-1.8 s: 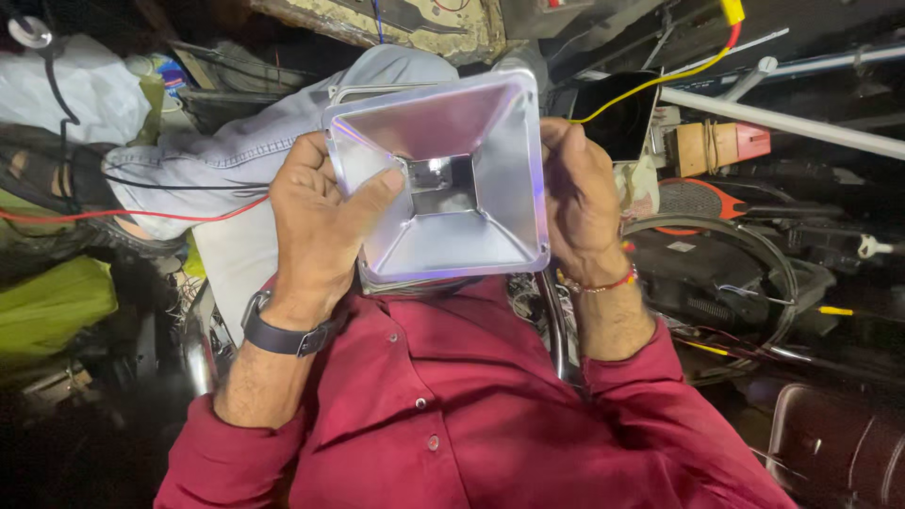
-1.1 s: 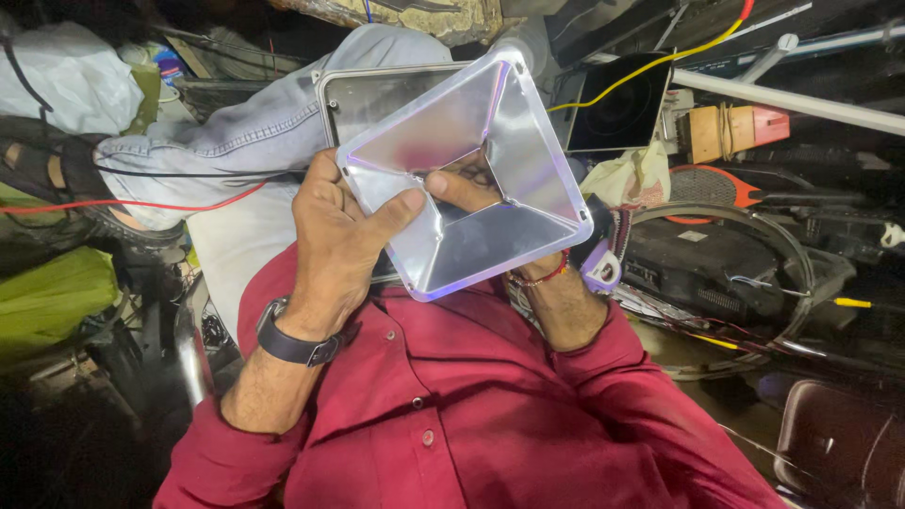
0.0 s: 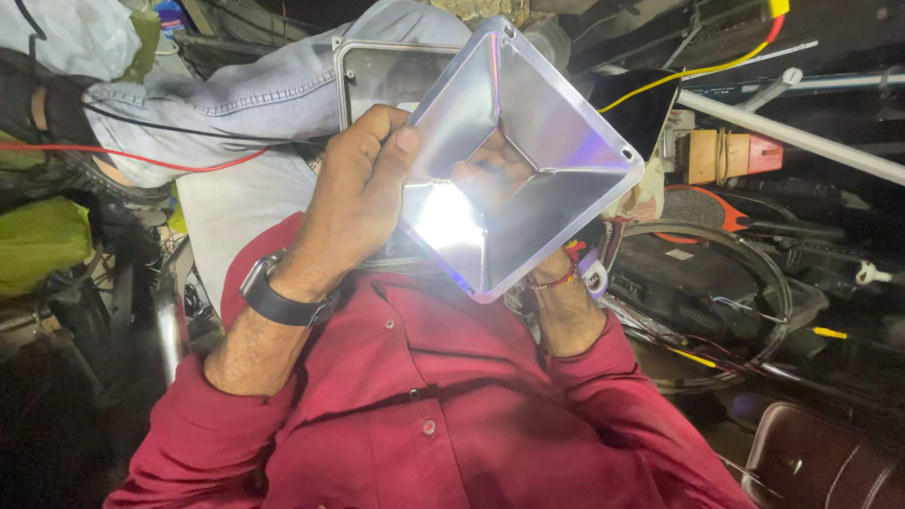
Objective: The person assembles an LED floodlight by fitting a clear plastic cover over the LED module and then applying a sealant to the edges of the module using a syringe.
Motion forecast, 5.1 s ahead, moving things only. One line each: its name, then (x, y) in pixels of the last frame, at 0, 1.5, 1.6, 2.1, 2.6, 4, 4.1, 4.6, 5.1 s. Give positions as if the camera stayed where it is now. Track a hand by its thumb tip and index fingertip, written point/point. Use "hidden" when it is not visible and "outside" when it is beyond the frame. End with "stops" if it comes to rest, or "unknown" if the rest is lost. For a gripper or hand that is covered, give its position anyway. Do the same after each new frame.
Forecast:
square silver floodlight reflector: (506, 164) (503, 198) (504, 197) (497, 201) (495, 203) (492, 203) (492, 202) (514, 161) (513, 162)
left hand: (410, 131)/(419, 144) (435, 131)/(462, 140) (434, 132)/(462, 141) (430, 129)/(437, 157) (444, 136)/(458, 155) (426, 138)/(453, 152) (428, 135)/(449, 152) (451, 133)/(453, 150) (450, 131)/(466, 136)
right hand: (449, 171)/(469, 114) (465, 163)/(498, 193) (469, 158)/(495, 176) (464, 170)/(479, 177) (463, 169)/(474, 178) (454, 177)/(458, 139) (457, 178)/(462, 132) (466, 157)/(469, 126) (471, 158)/(473, 103)

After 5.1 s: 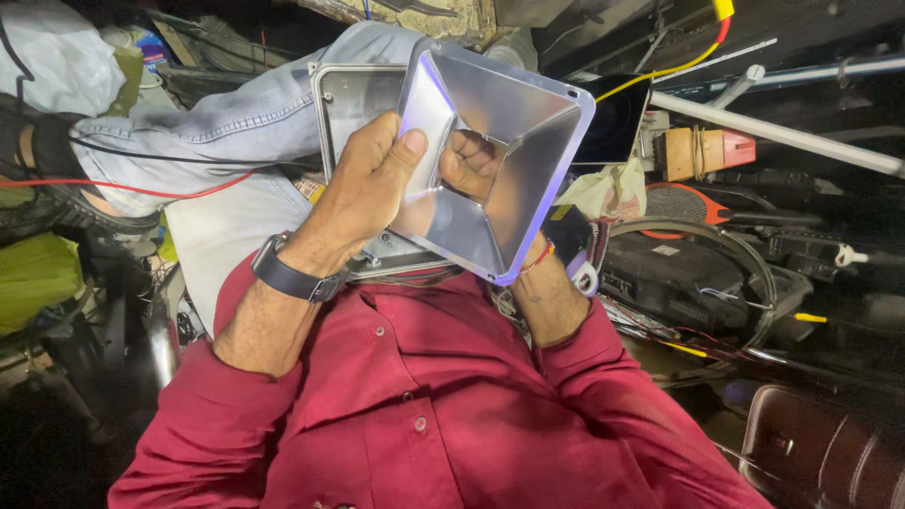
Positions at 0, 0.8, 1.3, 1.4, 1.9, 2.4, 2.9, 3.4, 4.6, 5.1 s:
square silver floodlight reflector: (485, 163) (500, 163) (504, 157) (501, 162) (493, 163) (494, 158) (501, 164) (508, 155) (507, 171) (502, 172)
left hand: (423, 136)/(439, 141) (433, 126)/(445, 136) (437, 126)/(442, 128) (441, 128)/(447, 137) (427, 104)/(441, 114) (420, 116)/(438, 129) (421, 121)/(398, 80) (425, 126)/(442, 133) (421, 126)/(433, 149) (445, 99)/(458, 130)
right hand: (445, 160)/(445, 110) (446, 163)/(431, 155) (460, 158)/(463, 99) (459, 152)/(456, 104) (469, 129)/(463, 91) (475, 124)/(465, 102) (468, 146)/(488, 84) (461, 166)/(472, 109) (468, 161)/(478, 91) (469, 146)/(475, 93)

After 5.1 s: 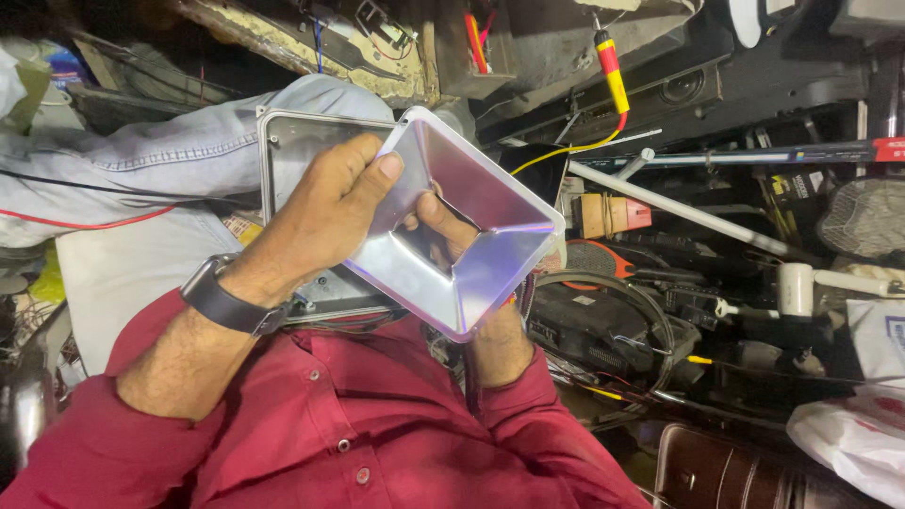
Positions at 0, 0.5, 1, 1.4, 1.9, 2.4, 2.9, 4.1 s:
square silver floodlight reflector: (447, 226) (448, 223) (448, 225) (447, 232) (447, 214) (447, 218) (443, 210) (443, 197)
left hand: (398, 158)/(408, 186) (385, 159)/(382, 189) (387, 156)/(400, 183) (386, 162)/(385, 183) (374, 147)/(386, 166) (384, 144)/(380, 164) (372, 150)/(387, 150) (370, 232)/(377, 212)
right hand: (418, 201)/(425, 154) (415, 205)/(422, 167) (411, 203)/(414, 172) (422, 193)/(420, 155) (402, 211)/(405, 176) (398, 210)/(384, 198) (389, 202)/(371, 186) (408, 199)/(412, 184)

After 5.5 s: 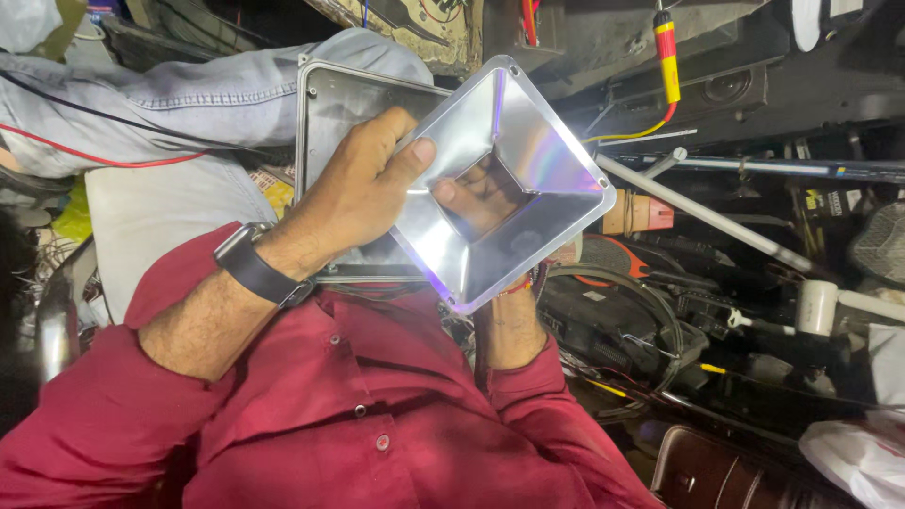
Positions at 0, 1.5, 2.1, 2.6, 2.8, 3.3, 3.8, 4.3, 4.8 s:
square silver floodlight reflector: (492, 188) (473, 195) (469, 202) (470, 208) (461, 206) (468, 213) (475, 203) (470, 194) (465, 200)
left hand: (433, 147)/(419, 158) (428, 128)/(405, 150) (428, 135)/(410, 160) (449, 133)/(428, 144) (443, 134)/(420, 150) (437, 144)/(414, 157) (437, 137)/(412, 147) (425, 125)/(417, 143) (426, 128)/(415, 148)
right hand: (442, 186)/(489, 117) (444, 166)/(463, 128) (449, 173)/(460, 132) (458, 174)/(470, 140) (450, 170)/(462, 140) (455, 174)/(470, 131) (446, 178)/(463, 123) (422, 190)/(414, 178) (421, 195)/(408, 165)

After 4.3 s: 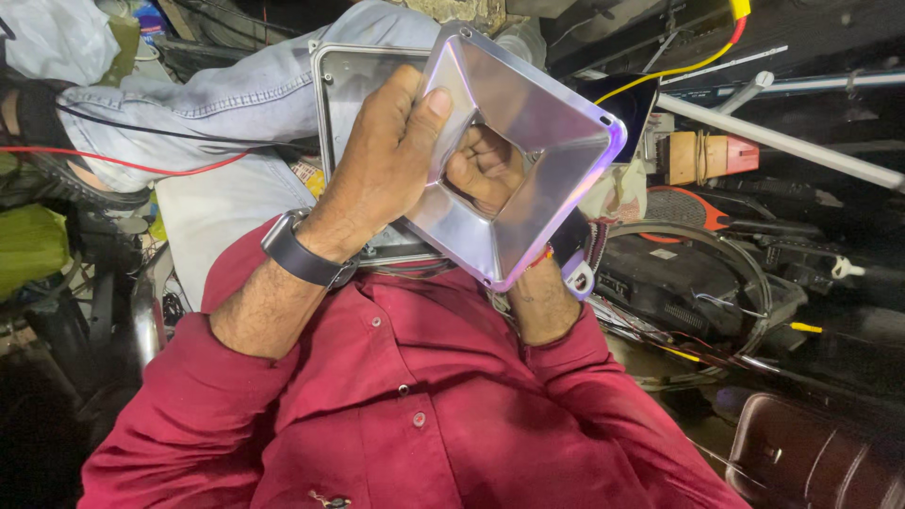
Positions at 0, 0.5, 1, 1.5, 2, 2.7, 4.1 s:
square silver floodlight reflector: (502, 161) (497, 169) (497, 161) (498, 156) (496, 176) (495, 179) (483, 201)
left hand: (441, 93)/(438, 114) (444, 97)/(438, 120) (436, 91)/(431, 114) (428, 163)/(426, 163) (422, 137)/(427, 139) (418, 144)/(438, 139) (434, 130)/(427, 155)
right hand: (452, 163)/(445, 151) (450, 169)/(435, 138) (437, 163)/(425, 144) (471, 132)/(497, 90) (441, 179)/(449, 161) (441, 184)/(436, 145) (451, 170)/(448, 134)

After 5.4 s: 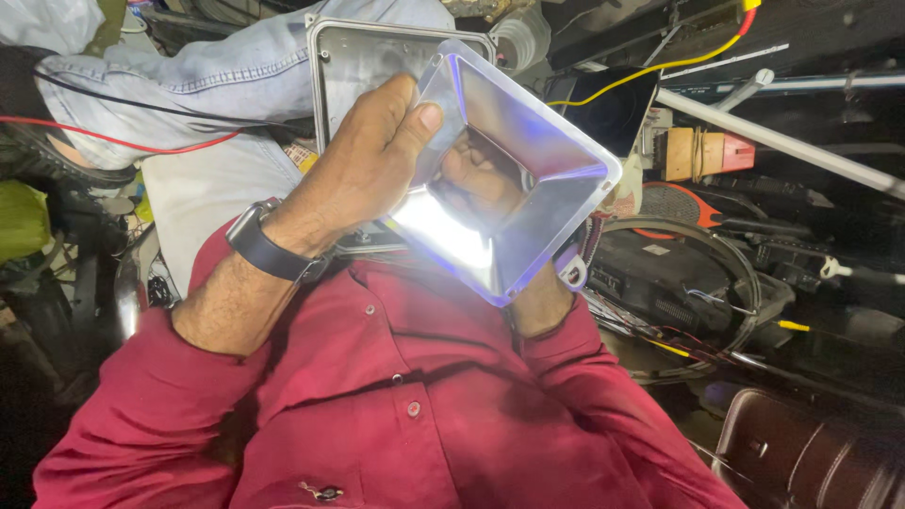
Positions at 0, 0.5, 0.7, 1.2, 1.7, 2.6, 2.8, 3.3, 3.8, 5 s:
square silver floodlight reflector: (493, 174) (500, 168) (500, 167) (501, 178) (496, 177) (498, 179) (501, 179) (502, 172) (460, 127) (428, 169)
left hand: (437, 107)/(419, 131) (431, 104)/(433, 127) (432, 101)/(425, 123) (430, 108)/(430, 132) (430, 111)/(428, 132) (426, 117)/(429, 132) (435, 118)/(419, 126) (429, 114)/(420, 129) (401, 77)/(397, 91) (453, 182)/(482, 157)
right hand: (450, 158)/(441, 112) (452, 171)/(436, 123) (447, 176)/(436, 153) (471, 152)/(463, 119) (467, 130)/(432, 121) (462, 142)/(437, 113) (466, 147)/(445, 111) (467, 127)/(449, 84) (622, 117)/(528, 100) (469, 190)/(499, 17)

